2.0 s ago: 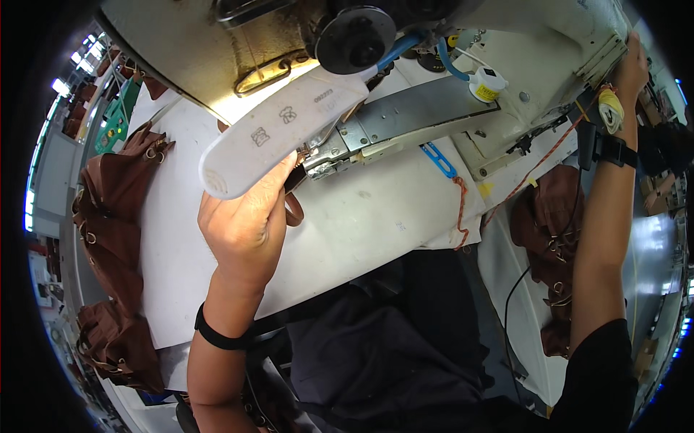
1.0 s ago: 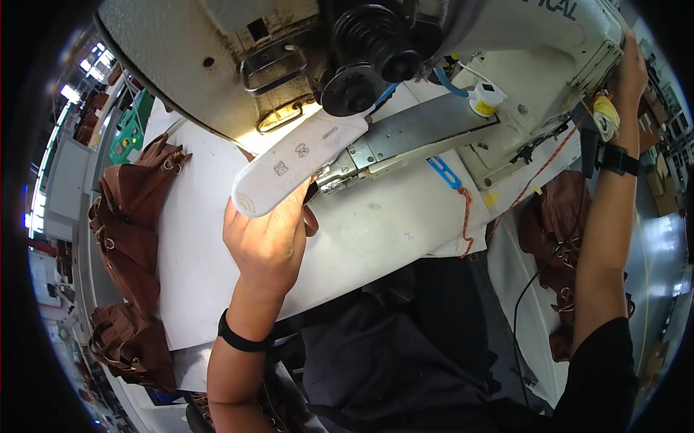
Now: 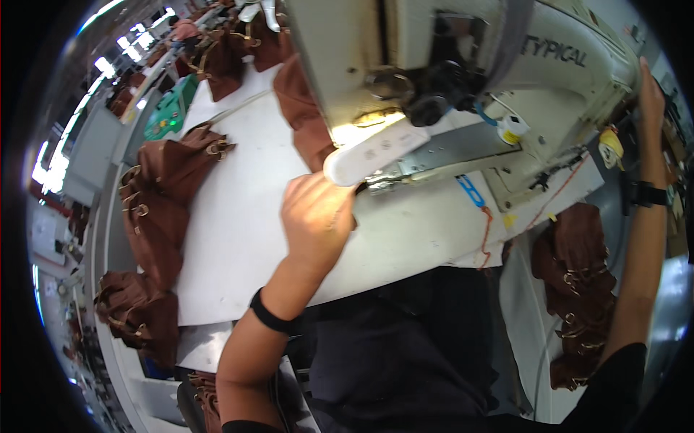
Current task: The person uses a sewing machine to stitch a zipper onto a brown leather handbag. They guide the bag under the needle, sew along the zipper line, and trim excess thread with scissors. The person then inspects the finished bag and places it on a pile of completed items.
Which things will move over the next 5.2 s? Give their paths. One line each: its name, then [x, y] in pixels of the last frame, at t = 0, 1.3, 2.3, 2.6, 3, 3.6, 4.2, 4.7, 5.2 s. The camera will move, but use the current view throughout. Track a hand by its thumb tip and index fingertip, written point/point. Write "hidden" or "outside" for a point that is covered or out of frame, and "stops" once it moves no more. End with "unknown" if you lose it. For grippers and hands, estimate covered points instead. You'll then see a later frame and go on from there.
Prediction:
brown leather handbag: [308, 124] [291, 145] [301, 211] [320, 291] [340, 287] [338, 277] [338, 270] [329, 269] [327, 256]
left hand: [345, 191]/[356, 174] [311, 201]/[329, 184] [217, 209]/[217, 187] [233, 210]/[237, 198] [347, 179]/[348, 182] [339, 181]/[346, 179] [343, 167]/[341, 159] [339, 153]/[349, 141] [365, 143]/[365, 137]
right hand: [640, 60]/[634, 64] [392, 158]/[380, 170] [387, 213]/[363, 223] [383, 240]/[384, 269] [383, 249]/[376, 262] [384, 259]/[387, 277] [383, 242]/[396, 271] [380, 226]/[395, 259] [385, 210]/[386, 232]

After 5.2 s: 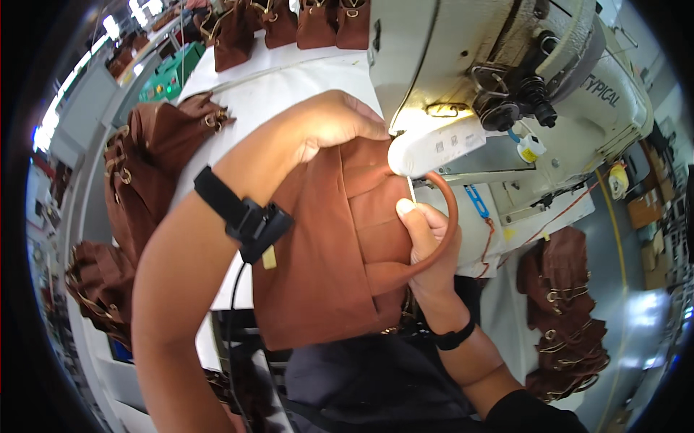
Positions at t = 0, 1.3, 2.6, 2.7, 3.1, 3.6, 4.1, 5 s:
brown leather handbag: [331, 249] [354, 244] [386, 240] [379, 234] [363, 218] [362, 214] [353, 213] [301, 182]
left hand: [386, 135]/[384, 129] [386, 310]/[394, 302] [409, 325]/[376, 256] [423, 327]/[387, 264] [417, 312]/[381, 250] [416, 300]/[379, 240] [413, 279]/[390, 225] [379, 212]/[365, 176]
right hand: [401, 207]/[399, 230] [417, 292]/[404, 305] [415, 299]/[416, 321] [416, 303]/[414, 326] [412, 292]/[423, 315] [405, 286]/[416, 311] [404, 261]/[408, 285] [391, 188]/[387, 215]

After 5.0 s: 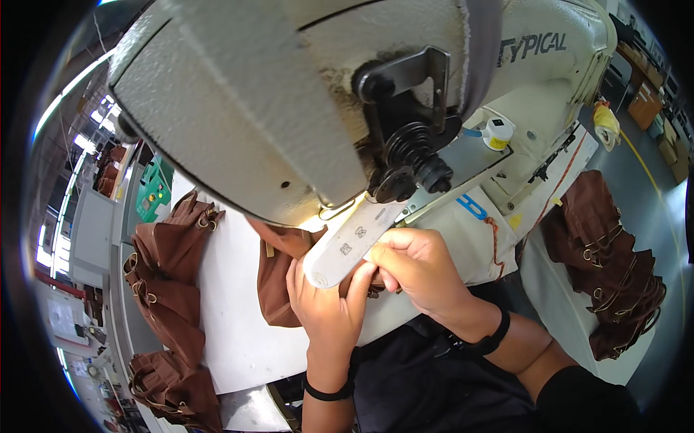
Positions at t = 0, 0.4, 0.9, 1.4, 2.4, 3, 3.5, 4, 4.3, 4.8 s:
brown leather handbag: [287, 271] [288, 257] [283, 262] [283, 259] [278, 255] [322, 264] [308, 255] [287, 220] [276, 233] [282, 230]
left hand: [369, 266]/[343, 240] [367, 276]/[339, 246] [350, 254]/[355, 241] [346, 250]/[349, 238] [345, 239]/[344, 227] [340, 233]/[339, 217] [345, 233]/[342, 218] [351, 234]/[347, 226] [350, 238]/[346, 228] [339, 239]/[338, 224]
right hand: [368, 245]/[374, 270] [382, 239]/[376, 263] [377, 242]/[368, 251] [375, 239]/[366, 249] [374, 232]/[375, 247] [432, 218]/[433, 221] [628, 116]/[607, 106] outside [595, 7]/[586, 13] outside

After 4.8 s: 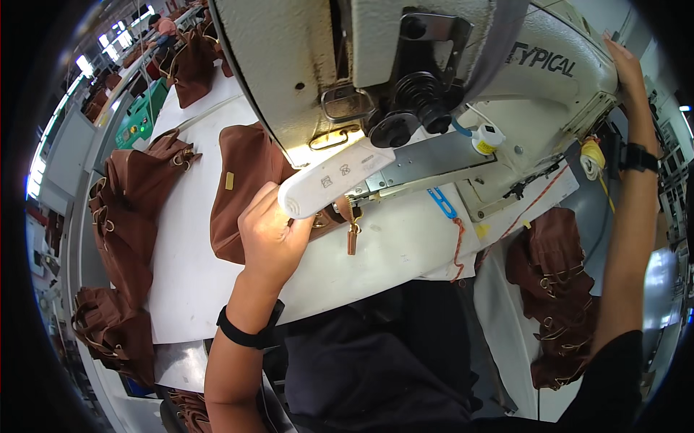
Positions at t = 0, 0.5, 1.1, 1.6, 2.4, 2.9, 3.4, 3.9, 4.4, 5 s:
brown leather handbag: [255, 179] [256, 189] [252, 190] [254, 177] [250, 180] [277, 202] [276, 221] [276, 231] [294, 271] [303, 286]
left hand: [308, 202]/[311, 186] [308, 198]/[314, 186] [310, 199]/[316, 187] [313, 198]/[316, 187] [323, 200]/[326, 180] [284, 211]/[291, 182] [297, 165]/[324, 142] [314, 174]/[345, 142] [300, 198]/[302, 187] [279, 198]/[301, 192]
right hand: [606, 39]/[602, 41] [623, 79]/[615, 77] [622, 80]/[613, 79] [621, 89]/[608, 87] [646, 130]/[620, 107] [401, 262]/[366, 239] [306, 235]/[308, 229] [358, 174]/[342, 177] [349, 173]/[345, 185] [388, 185]/[376, 175]

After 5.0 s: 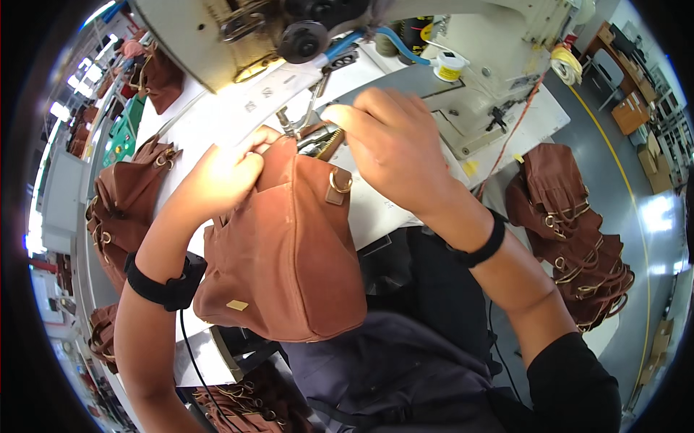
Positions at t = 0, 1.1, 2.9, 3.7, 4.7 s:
brown leather handbag: [287, 249] [303, 254] [322, 251] [318, 245] [316, 234]
left hand: [248, 164]/[271, 156] [264, 149]/[259, 169] [298, 188]/[294, 165] [304, 173]/[306, 124] [307, 163]/[299, 144]
right hand: [349, 127]/[332, 118] [360, 167]/[365, 149] [319, 179]/[304, 167] [319, 144]/[354, 159] [338, 137]/[347, 115]

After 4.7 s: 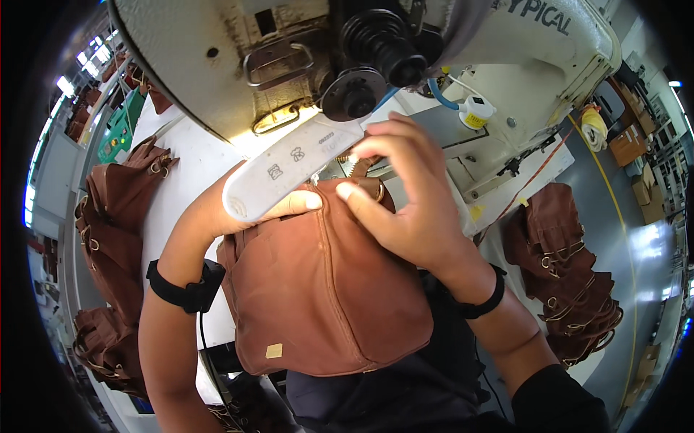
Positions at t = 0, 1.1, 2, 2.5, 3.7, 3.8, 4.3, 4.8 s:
brown leather handbag: [325, 281] [329, 280] [331, 279] [333, 282] [319, 283] [291, 281] [254, 236] [283, 229]
left hand: [320, 204]/[309, 177] [310, 215]/[315, 149] [310, 206]/[310, 166] [304, 197]/[279, 193] [305, 203]/[279, 179] [272, 187]/[268, 177] [285, 317]/[282, 241] [299, 284]/[260, 208]
right hand: [357, 181]/[370, 159] [349, 173]/[376, 183] [341, 165]/[371, 187] [348, 161]/[360, 169] [339, 183]/[367, 197] [341, 211]/[342, 206] [302, 256]/[293, 227] [331, 265]/[362, 288]

